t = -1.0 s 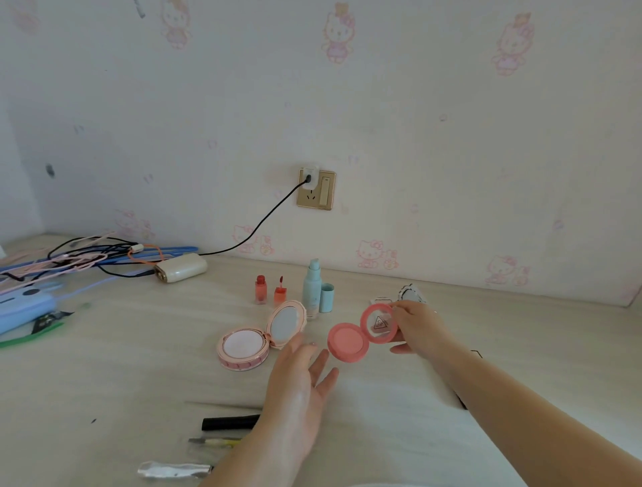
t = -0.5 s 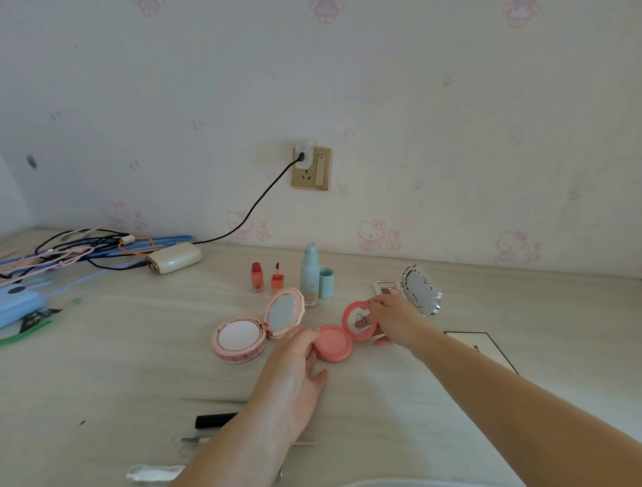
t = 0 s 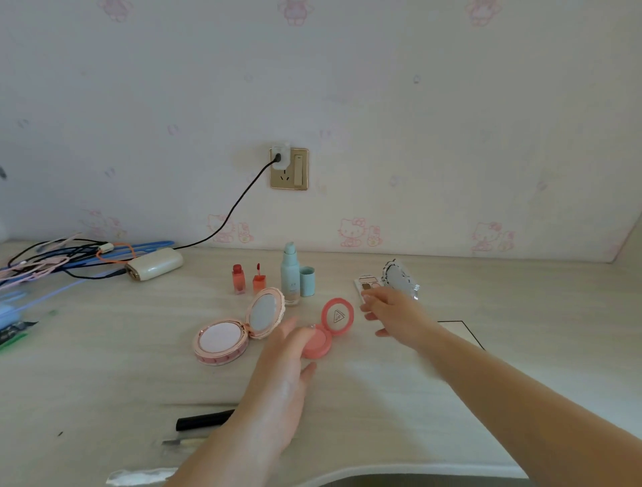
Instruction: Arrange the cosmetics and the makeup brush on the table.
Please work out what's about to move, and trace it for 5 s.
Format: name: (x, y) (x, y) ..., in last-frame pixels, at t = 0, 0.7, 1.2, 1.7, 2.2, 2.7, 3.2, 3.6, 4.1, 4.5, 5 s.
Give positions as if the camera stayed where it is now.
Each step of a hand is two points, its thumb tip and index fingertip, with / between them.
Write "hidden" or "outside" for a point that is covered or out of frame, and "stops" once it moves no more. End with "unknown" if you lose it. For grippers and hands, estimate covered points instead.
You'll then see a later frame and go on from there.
square black-and-white contour palette: (458, 333) (461, 343) (438, 331) (412, 341) (398, 340) (393, 342) (420, 350) (418, 349) (420, 349) (420, 352) (419, 358)
left hand: (318, 333)/(319, 327) (469, 342)/(448, 327) (436, 329)/(440, 318) (405, 338)/(427, 335) (393, 336)/(419, 334) (389, 339)/(415, 336) (378, 351)/(396, 334) (380, 356)/(392, 343) (379, 347)/(382, 339) (380, 349)/(382, 342) (379, 362)/(379, 351)
right hand: (367, 295)/(357, 294) (449, 355)/(457, 325) (441, 356)/(437, 327) (411, 357)/(402, 340) (407, 350)/(398, 366) (405, 348)/(399, 370) (461, 327)/(435, 329) (456, 323)/(430, 328) (456, 339)/(435, 334) (453, 327)/(449, 336) (460, 351)/(436, 329)

